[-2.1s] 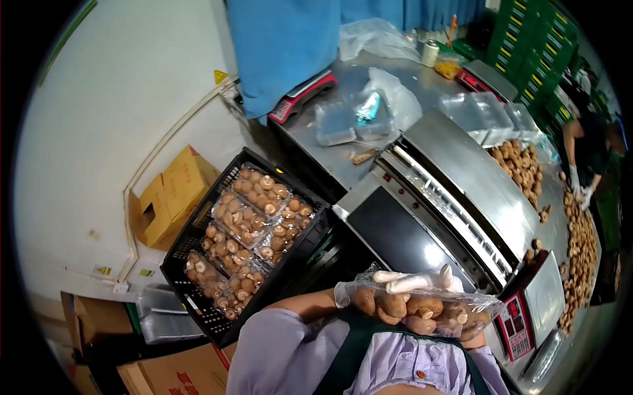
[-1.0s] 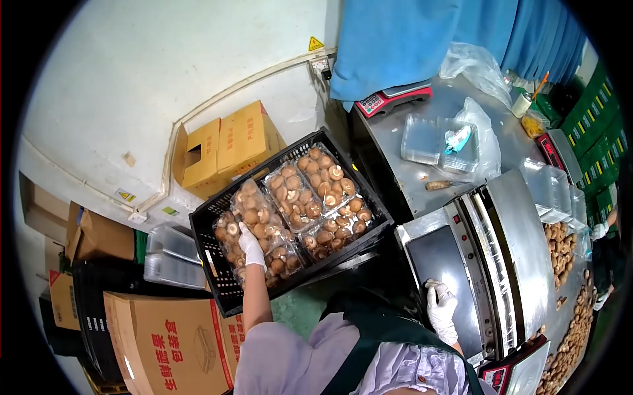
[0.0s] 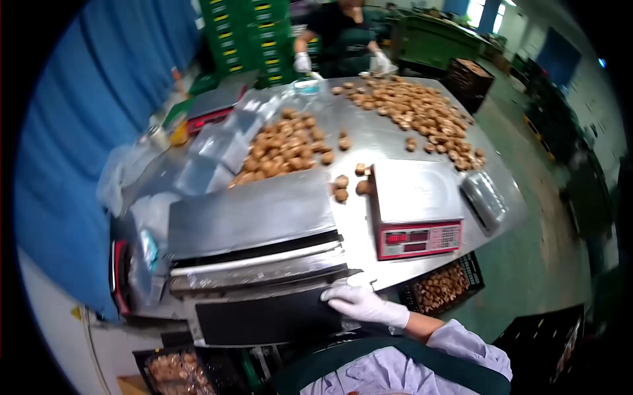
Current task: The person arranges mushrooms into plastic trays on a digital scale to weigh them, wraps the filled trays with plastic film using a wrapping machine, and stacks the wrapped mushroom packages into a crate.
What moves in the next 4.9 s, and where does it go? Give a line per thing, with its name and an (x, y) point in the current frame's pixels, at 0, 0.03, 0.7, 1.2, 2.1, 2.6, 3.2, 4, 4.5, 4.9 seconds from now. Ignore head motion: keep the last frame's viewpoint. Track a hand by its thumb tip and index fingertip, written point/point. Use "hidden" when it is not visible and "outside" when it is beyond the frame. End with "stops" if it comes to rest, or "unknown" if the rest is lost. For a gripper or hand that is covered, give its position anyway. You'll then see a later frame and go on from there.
clear plastic tray: (485, 198) (485, 198) (485, 198) (482, 197) (418, 198) (414, 202) stops
handful of brown mushrooms: hidden hidden hidden hidden (299, 154) (299, 154) (299, 154) (312, 159) (306, 159) (315, 154)

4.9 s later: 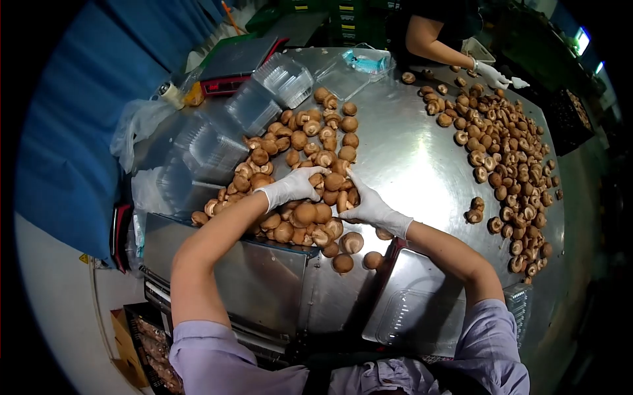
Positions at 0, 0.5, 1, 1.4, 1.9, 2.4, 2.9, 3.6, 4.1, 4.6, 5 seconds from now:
handful of brown mushrooms: (333, 188) (344, 194) (391, 202) (458, 302) (453, 320) (451, 316) (453, 316) (459, 329) (442, 321) stops
left hand: (321, 202)/(329, 177) (332, 210)/(341, 185) (388, 231)/(389, 198) (447, 321)/(461, 291) (447, 330)/(460, 305) (439, 320)/(445, 307) (440, 319)/(446, 307) (432, 338)/(447, 325) (418, 341)/(434, 328) (365, 264)/(353, 237) (360, 251)/(360, 235)
right hand: (342, 217)/(348, 169) (349, 223)/(351, 186) (391, 226)/(404, 181) (453, 329)/(477, 285) (458, 337)/(473, 315) (467, 330)/(479, 316) (469, 332)/(481, 315) (481, 340)/(493, 320) (437, 347)/(460, 322) (459, 338)/(482, 318) (466, 339)/(487, 322)

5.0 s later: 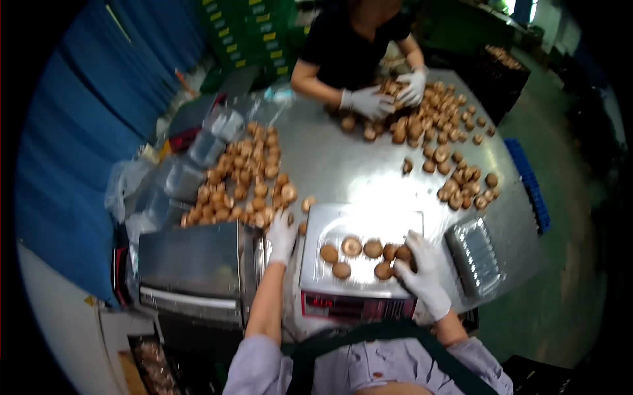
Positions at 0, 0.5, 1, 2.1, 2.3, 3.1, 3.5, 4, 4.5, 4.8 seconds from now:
brown mushroom: (288, 218) (333, 237) (314, 264) (364, 263) stops
brown mushroom: hidden (322, 265) (304, 271) (299, 273) (324, 267) stops
round brown mushroom: hidden hidden hidden (283, 182) (283, 182) (283, 182) (283, 182) (277, 193) (306, 203) (322, 220)
left hand: (293, 225)/(289, 213) (328, 249)/(328, 229) (295, 262)/(307, 253) (318, 276)/(301, 255) (350, 285)/(333, 258) (296, 258)/(294, 246) (340, 268)/(340, 245) (292, 209)/(277, 195) (314, 205)/(301, 193) (356, 259)/(358, 231)
right hand: (398, 265)/(407, 238) (353, 271)/(358, 238) (358, 281)/(359, 260) (394, 268)/(408, 243) (390, 270)/(401, 245) (411, 262)/(422, 241) (387, 259)/(399, 233) (409, 248)/(417, 229) (416, 254)/(423, 236) (415, 255)/(423, 237)

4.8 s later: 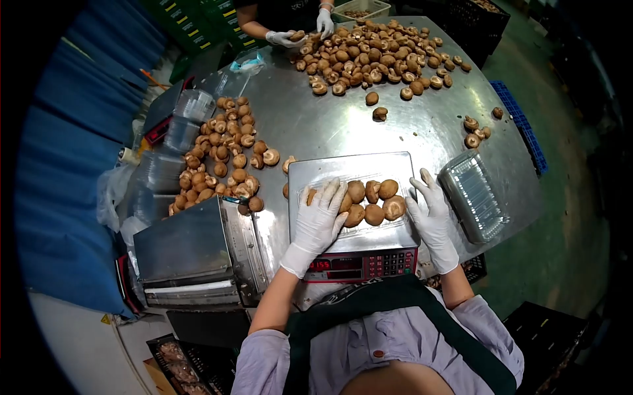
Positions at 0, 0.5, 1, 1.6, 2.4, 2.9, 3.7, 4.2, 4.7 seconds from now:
clear plastic tray: (354, 203) (354, 203) (354, 203) (332, 224) (179, 246) (174, 252) (174, 252) (175, 254) (173, 258)
handful of brown mushrooms: (357, 199) (357, 199) (357, 199) (336, 220) (178, 242) (178, 247) (178, 247) (179, 250) (176, 254)
brown mushroom: (354, 215) (354, 215) (354, 215) (331, 239) (176, 253) (168, 263) (168, 263) (169, 266) (167, 270)
brown mushroom: (310, 223) (310, 223) (310, 223) (282, 241) (158, 257) (153, 263) (153, 263) (154, 267) (152, 269)
round brown mushroom: (300, 178) (334, 203) (334, 203) (310, 226) (161, 247) (156, 254) (156, 254) (157, 257) (155, 260)
sheet of clear plastic film: hidden hidden hidden hidden (196, 280) (202, 281) (136, 271) (192, 231) (190, 241)
left hand: (342, 213)/(340, 183) (272, 192)/(271, 178) (288, 221)/(287, 213) (271, 239)/(272, 234) (154, 257)/(158, 253) (155, 295)/(159, 291) (93, 295)/(95, 297) (152, 239)/(154, 228) (148, 255)/(155, 255)
right hand: (406, 201)/(412, 181) (415, 201)/(420, 182) (412, 195)/(415, 186) (395, 229)/(395, 229) (199, 243)/(210, 238) (217, 294)/(209, 281) (130, 299)/(130, 294) (185, 236)/(193, 229) (192, 245)/(203, 241)

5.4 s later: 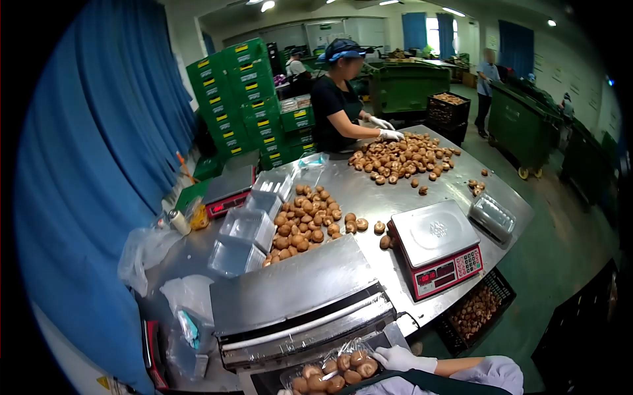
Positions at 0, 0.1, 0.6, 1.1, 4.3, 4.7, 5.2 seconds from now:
clear plastic tray: (334, 373) (330, 374) (352, 380) outside hidden hidden hidden
clear plastic tray: (493, 217) (493, 217) (493, 217) (493, 217) (493, 217) (492, 215) (489, 191)
handful of brown mushrooms: (336, 371) (332, 372) (353, 376) outside hidden hidden hidden
brown mushroom: (335, 383) (335, 382) (354, 387) outside hidden hidden hidden
brown mushroom: (295, 386) outside outside outside hidden hidden hidden
round brown mushroom: (316, 382) (317, 380) (331, 385) outside hidden hidden hidden
sheet of clear plastic film: (334, 369) (330, 369) (357, 374) outside hidden hidden hidden
left hand: (290, 392)/outside (291, 389)/(295, 394) outside outside unknown
right hand: (372, 356)/(378, 357) (369, 354)/(373, 353) (383, 366)/(383, 369) (329, 356)/(324, 364) unknown

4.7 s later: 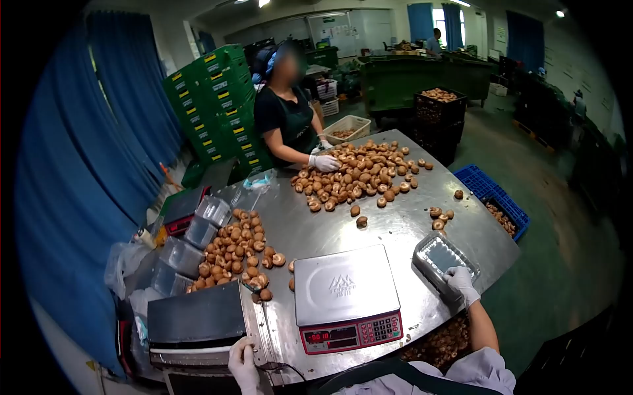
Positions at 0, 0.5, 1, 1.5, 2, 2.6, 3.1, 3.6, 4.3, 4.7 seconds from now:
clear plastic tray: (446, 263) (424, 245) (337, 283) (328, 283) stops
handful of brown mushrooms: hidden (243, 244) (243, 244) (243, 244) (247, 243) (262, 261) (257, 264) (259, 267) (262, 267) (264, 263)
left hand: (246, 347)/(250, 344) (274, 333)/(276, 328) (228, 300)/(227, 293) (221, 226)/(216, 228) (241, 229)/(235, 225) (252, 257)/(247, 247) (247, 272)/(245, 247) (248, 278)/(253, 252) (252, 274)/(258, 254) (257, 268)/(261, 254)
right hand: (444, 276)/(445, 276) (436, 248)/(435, 246) (354, 289)/(355, 280) (286, 255)/(283, 232) (251, 240)/(255, 228) (271, 262)/(266, 245) (263, 272)/(258, 246) (265, 271)/(258, 247) (266, 270)/(263, 254) (266, 267)/(266, 253)

